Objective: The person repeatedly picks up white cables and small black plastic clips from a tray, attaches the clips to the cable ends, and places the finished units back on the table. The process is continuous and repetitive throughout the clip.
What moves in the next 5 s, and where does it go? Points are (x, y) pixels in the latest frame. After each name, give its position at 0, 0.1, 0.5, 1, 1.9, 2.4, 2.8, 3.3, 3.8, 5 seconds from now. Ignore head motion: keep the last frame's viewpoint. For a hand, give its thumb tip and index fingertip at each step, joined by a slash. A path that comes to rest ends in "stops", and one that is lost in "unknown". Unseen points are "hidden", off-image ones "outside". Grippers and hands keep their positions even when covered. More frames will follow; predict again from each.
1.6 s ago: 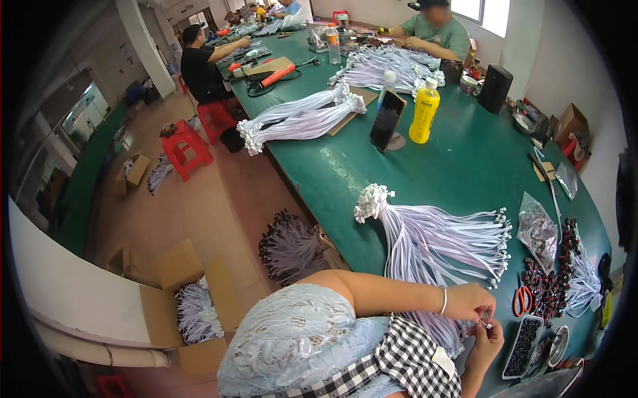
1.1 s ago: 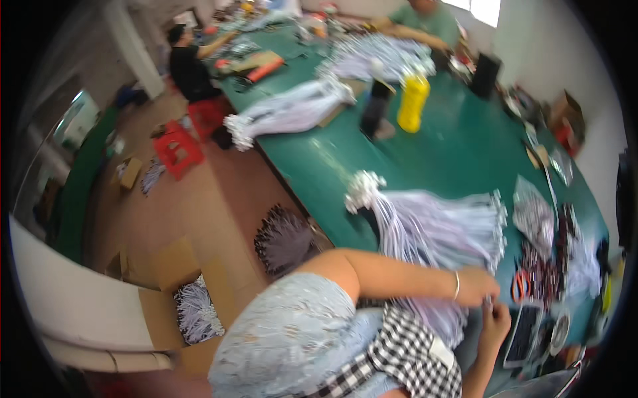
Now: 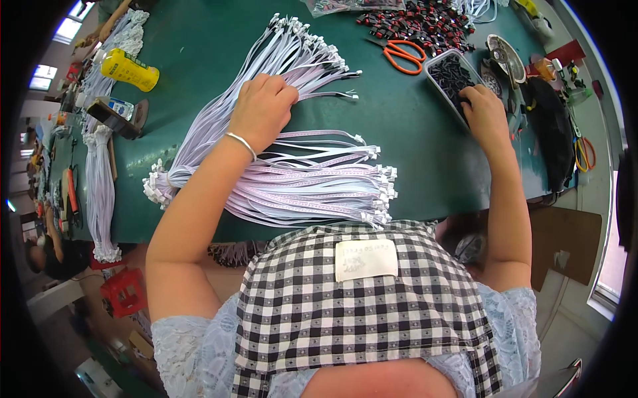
white ribbon cable: (304, 132) (304, 132) (332, 128) (374, 90) (341, 132) stops
small black clip: hidden hidden hidden hidden hidden (378, 130) (364, 134) stops
left hand: (287, 104)/(292, 100) (283, 101)/(289, 97) (315, 124)/(321, 116) (370, 104)/(366, 103) (348, 141)/(354, 133) (346, 142)/(346, 139) stops
right hand: (464, 101)/(463, 93) (464, 99)/(464, 93) (473, 96)/(475, 93) (479, 101)/(476, 96) (444, 134)/(446, 131) (384, 135)/(381, 124) (370, 137)/(368, 129) stops

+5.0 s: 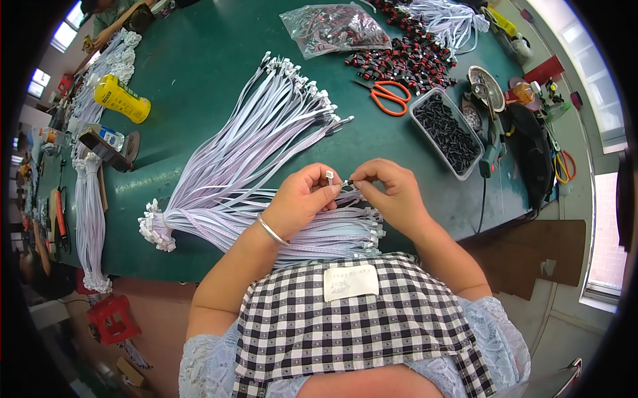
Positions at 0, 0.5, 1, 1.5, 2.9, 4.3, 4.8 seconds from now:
left hand: (338, 189)/(339, 184) (340, 191)/(340, 186) (339, 192)/(339, 186) (334, 192)/(337, 185) (333, 188)/(335, 180) (342, 189)/(345, 156) (346, 397)/outside
right hand: (359, 185)/(356, 177) (359, 186)/(356, 179) (358, 186)/(355, 179) (353, 189)/(352, 183) (351, 182)/(345, 168) (433, 380)/(409, 388) outside

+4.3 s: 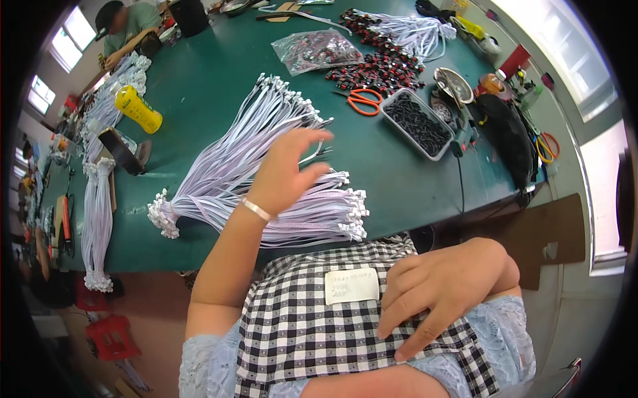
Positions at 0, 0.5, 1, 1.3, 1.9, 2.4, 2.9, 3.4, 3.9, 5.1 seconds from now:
white ribbon cable: hidden (291, 168) (291, 168) (291, 168) (291, 168) (291, 168) (291, 168) (286, 148) (315, 155) (314, 143)
left hand: (324, 166)/(325, 138) (338, 369)/(368, 384) unknown
right hand: (432, 337)/(406, 345) (420, 375)/(409, 369) outside outside (395, 358)/(366, 355) (362, 242)/(349, 237) (403, 237)/(391, 234) (423, 195)/(411, 180) (330, 151)/(326, 147) (326, 151)/(323, 147)

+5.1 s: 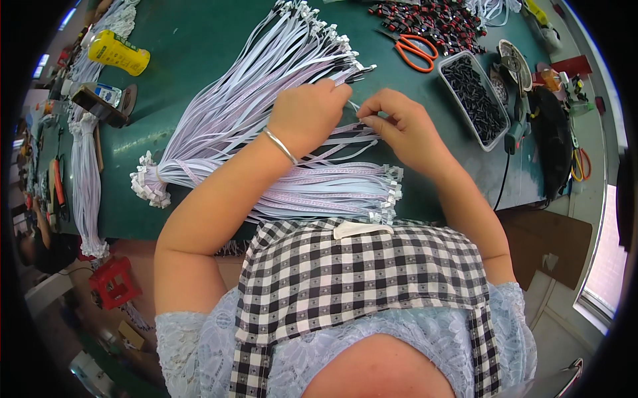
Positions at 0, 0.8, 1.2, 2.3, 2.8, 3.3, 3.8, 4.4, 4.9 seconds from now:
white ribbon cable: (352, 105) (343, 83) (343, 65) hidden hidden hidden hidden hidden hidden
white ribbon cable: hidden hidden (342, 83) (361, 117) (371, 110) (370, 113) (374, 143) (377, 153) (379, 151)
small black clip: hidden hidden hidden hidden hidden hidden hidden (400, 161) (386, 156)
left hand: (334, 103)/(339, 98) (339, 71)/(337, 75) (329, 67)/(334, 65) (354, 120)/(360, 111) (356, 130)/(364, 121) (364, 121)/(370, 110) (370, 156)/(370, 154) (373, 170)/(369, 165) (375, 169)/(371, 166)
right hand: (368, 120)/(363, 112) (374, 117)/(370, 109) (359, 76)/(356, 69) (383, 151)/(376, 148) (402, 154)/(397, 149) (472, 110)/(470, 100) (474, 113)/(472, 109) (408, 163)/(403, 154) (393, 158)/(390, 150)

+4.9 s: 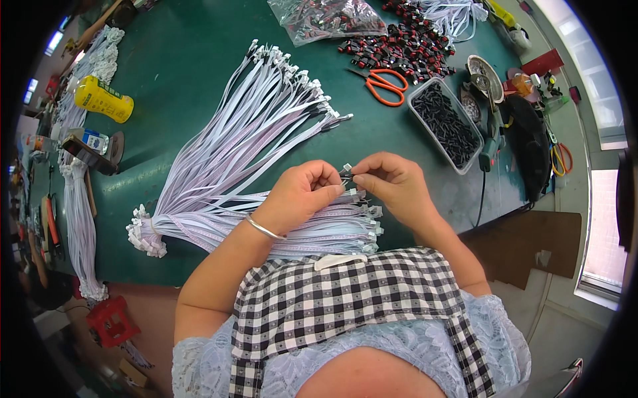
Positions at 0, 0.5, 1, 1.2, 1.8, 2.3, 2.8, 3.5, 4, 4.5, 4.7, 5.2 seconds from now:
white ribbon cable: (343, 173) (343, 173) (342, 173) (343, 175) (327, 137) (315, 136) hidden hidden hidden hidden hidden hidden
white ribbon cable: hidden hidden hidden hidden hidden (317, 170) (298, 166) (338, 173) (350, 176) stops
small black clip: (352, 176) (349, 179) (346, 183) (346, 186) (332, 135) (330, 132) hidden hidden hidden hidden hidden hidden
small black clip: hidden hidden hidden hidden hidden hidden hidden hidden hidden hidden (439, 112) (391, 165)
left hand: (341, 190)/(337, 188) (340, 192)/(337, 188) (338, 194)/(338, 186) (332, 205)/(338, 181) (322, 141)/(324, 123) (298, 163)/(296, 152) (281, 118)/(273, 112) (335, 169)/(335, 166) (344, 186)/(359, 167) (341, 189)/(351, 170) stops
right hand: (356, 179)/(353, 172) (358, 180)/(355, 174) (356, 184)/(352, 178) (355, 189)/(352, 184) (346, 150)/(342, 126) (352, 169)/(350, 161) (355, 168)/(354, 161) (349, 183)/(348, 173) (439, 119)/(434, 101) (438, 115)/(438, 110) (445, 113)/(443, 106) (400, 171)/(397, 165)

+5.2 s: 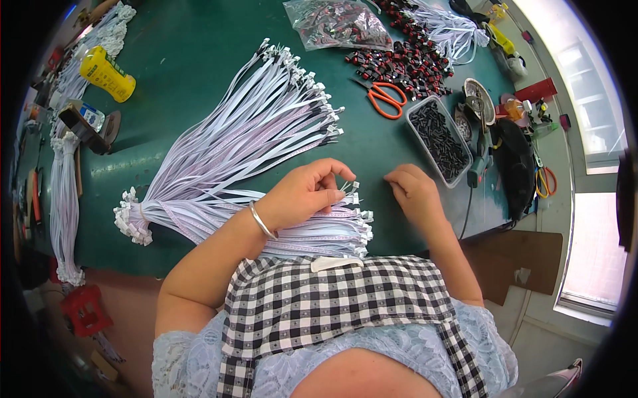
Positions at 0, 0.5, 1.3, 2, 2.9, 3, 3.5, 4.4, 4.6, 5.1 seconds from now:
white ribbon cable: (348, 188) (348, 188) (347, 189) (344, 186) (342, 190) (337, 193) (337, 192) (325, 138) stops
white ribbon cable: hidden hidden hidden hidden hidden hidden hidden (328, 188) (341, 187) (343, 184)
small black clip: (385, 178) (363, 184) (355, 183) (351, 183) (345, 189) (347, 191) hidden hidden hidden hidden
left hand: (342, 198)/(350, 181) (340, 198)/(342, 189) (339, 197)/(337, 190) (339, 192)/(337, 187) (338, 198)/(340, 188) (332, 200)/(339, 183) (328, 193)/(329, 172) (319, 166)/(317, 157) (331, 191)/(328, 182) (334, 188)/(336, 182)
right hand: (394, 184)/(391, 178) (364, 186)/(366, 179) (360, 184)/(357, 178) (357, 185)/(356, 180) (355, 192)/(353, 185) (354, 194)/(352, 187) (343, 194)/(340, 183) (435, 136)/(432, 130) (440, 140)/(437, 133) (392, 247)/(384, 241)

